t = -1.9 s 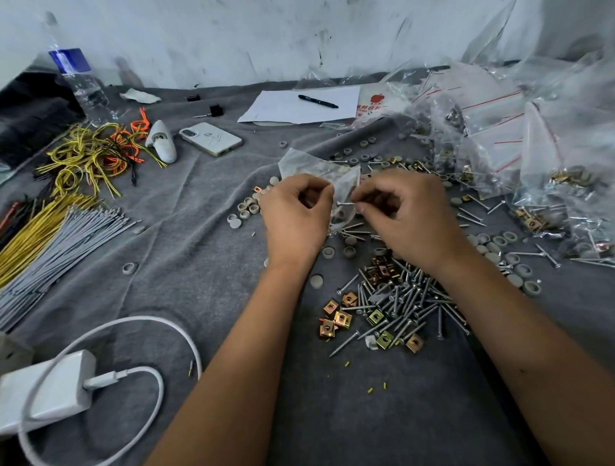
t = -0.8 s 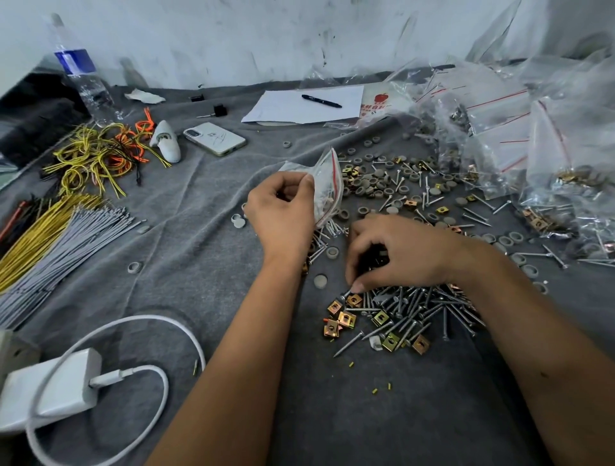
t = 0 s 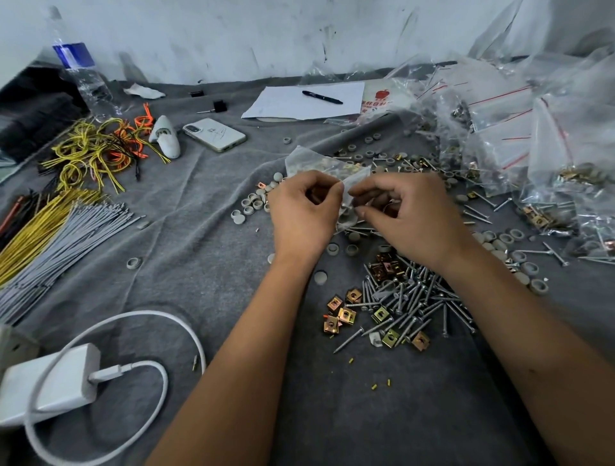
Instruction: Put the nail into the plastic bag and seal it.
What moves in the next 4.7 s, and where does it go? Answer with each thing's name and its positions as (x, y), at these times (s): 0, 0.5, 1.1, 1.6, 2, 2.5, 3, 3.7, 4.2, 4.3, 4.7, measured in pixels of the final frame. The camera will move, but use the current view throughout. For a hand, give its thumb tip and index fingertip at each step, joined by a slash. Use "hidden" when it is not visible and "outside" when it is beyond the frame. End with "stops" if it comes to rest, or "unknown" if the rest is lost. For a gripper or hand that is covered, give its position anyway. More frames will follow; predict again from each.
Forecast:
grey plastic cap: (320, 278) (320, 278) (351, 202) hidden hidden hidden hidden hidden hidden hidden hidden
grey plastic cap: (332, 249) (332, 249) (332, 249) (332, 249) (332, 249) (332, 249) (332, 249) (343, 203) hidden hidden hidden
left hand: (337, 187)/(340, 190) (309, 177)/(315, 178) (334, 186)/(338, 189) (321, 182)/(327, 182) (322, 182)/(327, 182) (333, 186)/(338, 190) (320, 180)/(326, 182) stops
right hand: (358, 209)/(350, 192) (318, 281)/(318, 264) (356, 210)/(354, 193) (343, 228)/(354, 225) (341, 246)/(349, 237) (354, 206)/(358, 199) (330, 245)/(337, 238) (348, 205)/(347, 199) (359, 217)/(381, 222) (362, 239)/(389, 236) (365, 225)/(391, 237)

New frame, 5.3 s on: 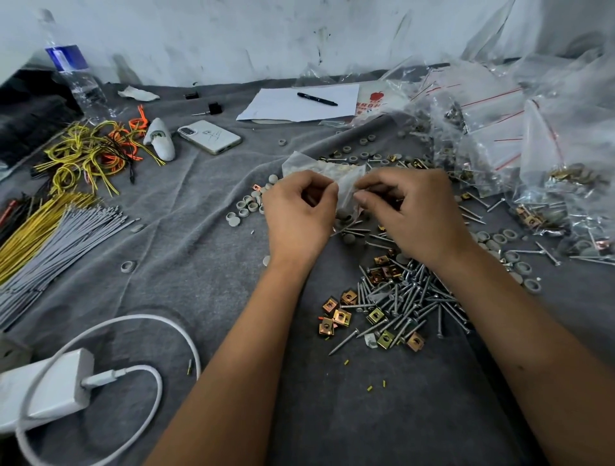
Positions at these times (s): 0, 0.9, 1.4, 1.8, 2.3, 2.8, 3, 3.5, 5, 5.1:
clear zip bag with red stripe: (330, 177) (316, 182) (320, 180) (338, 176) (368, 185) (371, 184) (372, 184) (372, 184) (362, 185) (362, 188)
grey plastic cap: (349, 238) (349, 239) (358, 191) hidden hidden hidden hidden hidden hidden hidden
left hand: (329, 189)/(334, 193) (298, 181)/(306, 181) (308, 182)/(317, 184) (339, 188)/(343, 192) (372, 194)/(375, 199) (371, 195)/(374, 198) (370, 195)/(375, 198) (372, 195)/(374, 199) (363, 194)/(368, 202) (363, 194)/(368, 201)
right hand: (359, 192)/(358, 184) (345, 244)/(346, 204) (365, 191)/(365, 172) (360, 192)/(364, 186) (468, 199)/(456, 188) (489, 208)/(477, 185) (512, 200)/(492, 178) (506, 201)/(492, 190) (397, 201)/(400, 197) (425, 185)/(426, 179)

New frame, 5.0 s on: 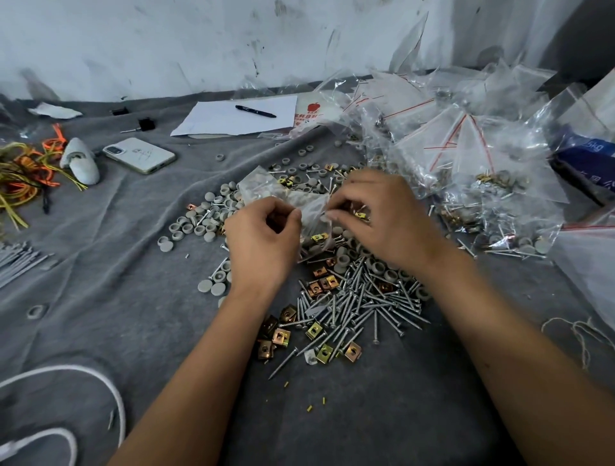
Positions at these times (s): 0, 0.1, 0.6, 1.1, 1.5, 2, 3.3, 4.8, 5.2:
left hand: (296, 208)/(301, 215) (296, 207)/(301, 214) (302, 208)/(306, 215) (301, 210)/(305, 216) (300, 205)/(299, 211) (301, 206)/(302, 211) (286, 198)/(289, 204) (265, 194)/(272, 197) (273, 194)/(280, 200)
right hand: (328, 212)/(331, 207) (353, 195)/(354, 189) (359, 213)/(361, 210) (355, 205)/(352, 201) (330, 225)/(324, 209) (386, 187)/(381, 183) (322, 213)/(324, 199) (333, 219)/(318, 217) (323, 230)/(323, 226)

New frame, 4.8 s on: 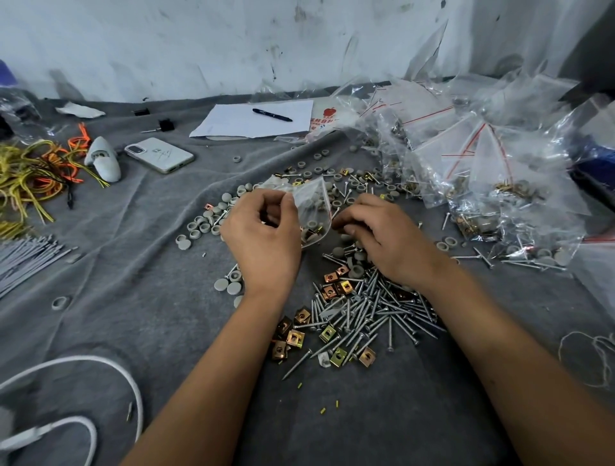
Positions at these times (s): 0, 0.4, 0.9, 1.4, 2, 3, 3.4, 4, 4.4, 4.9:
clear zip bag with red stripe: (307, 203) (311, 206) (311, 203) (311, 203) (309, 201) (308, 204) (308, 204) (313, 203) (316, 206) (317, 215)
left hand: (283, 196)/(290, 200) (291, 196)/(298, 202) (295, 196)/(299, 201) (296, 197)/(300, 200) (299, 199)/(303, 206) (294, 201)/(299, 205) (293, 199)/(299, 205) (302, 202)/(307, 208) (305, 202)/(307, 213) (274, 219)/(295, 196)
right hand: (349, 224)/(334, 221) (338, 234)/(339, 230) (389, 201)/(376, 192) (389, 210)/(386, 210) (363, 199)/(369, 187) (347, 180)/(335, 172) (356, 185)/(348, 181) (348, 203)/(333, 179) (349, 225)/(328, 213) (343, 206)/(341, 193)

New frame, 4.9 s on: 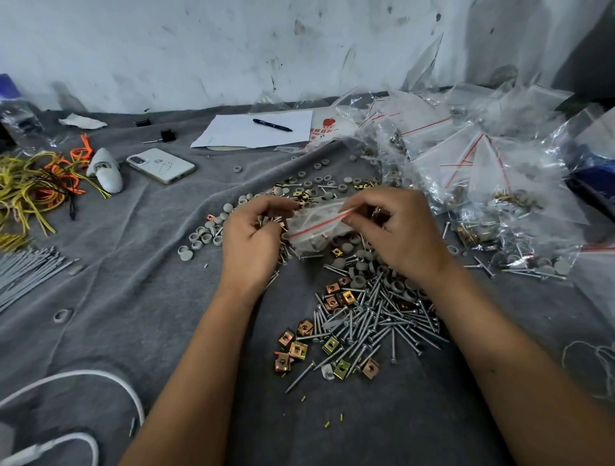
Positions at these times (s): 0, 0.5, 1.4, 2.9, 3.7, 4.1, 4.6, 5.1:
clear zip bag with red stripe: (318, 226) (350, 202) (324, 209) (353, 241) (325, 223) (323, 230) (343, 246) (349, 247)
left hand: (275, 230)/(297, 207) (329, 222)/(342, 221) (288, 204)/(307, 225) (332, 234)/(327, 223) (310, 208)/(315, 218) (259, 188)/(288, 205) (293, 201)/(320, 214) (297, 198)/(324, 213)
right hand: (345, 217)/(342, 204) (382, 168)/(382, 164) (352, 196)/(340, 213) (370, 185)/(361, 196) (345, 220)/(342, 228) (342, 224)/(338, 237) (367, 195)/(362, 213) (367, 195)/(361, 210)

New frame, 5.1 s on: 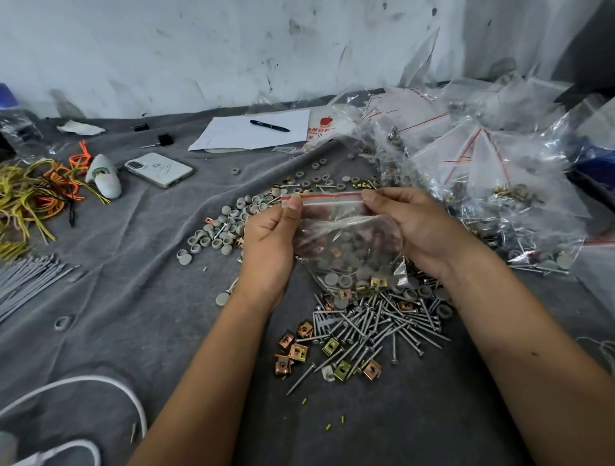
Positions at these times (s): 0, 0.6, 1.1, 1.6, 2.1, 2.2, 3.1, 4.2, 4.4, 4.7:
clear zip bag with red stripe: (348, 247) (349, 261) (346, 268) (345, 264) (345, 260) (344, 260) (347, 253) (348, 243) (349, 241) (369, 222)
left hand: (294, 199)/(321, 214) (326, 226)/(321, 224) (331, 231)/(325, 231) (324, 226)/(323, 228) (324, 226)/(323, 230) (323, 225)/(322, 231) (315, 224)/(314, 229) (298, 214)/(296, 218) (301, 207)/(305, 211) (343, 237)/(346, 242)
right hand: (364, 194)/(359, 210) (339, 217)/(338, 214) (332, 227)/(333, 220) (333, 223)/(330, 215) (340, 215)/(340, 213) (339, 216)/(338, 212) (349, 207)/(349, 208) (371, 187)/(369, 190) (377, 179)/(373, 184) (411, 157)/(402, 168)

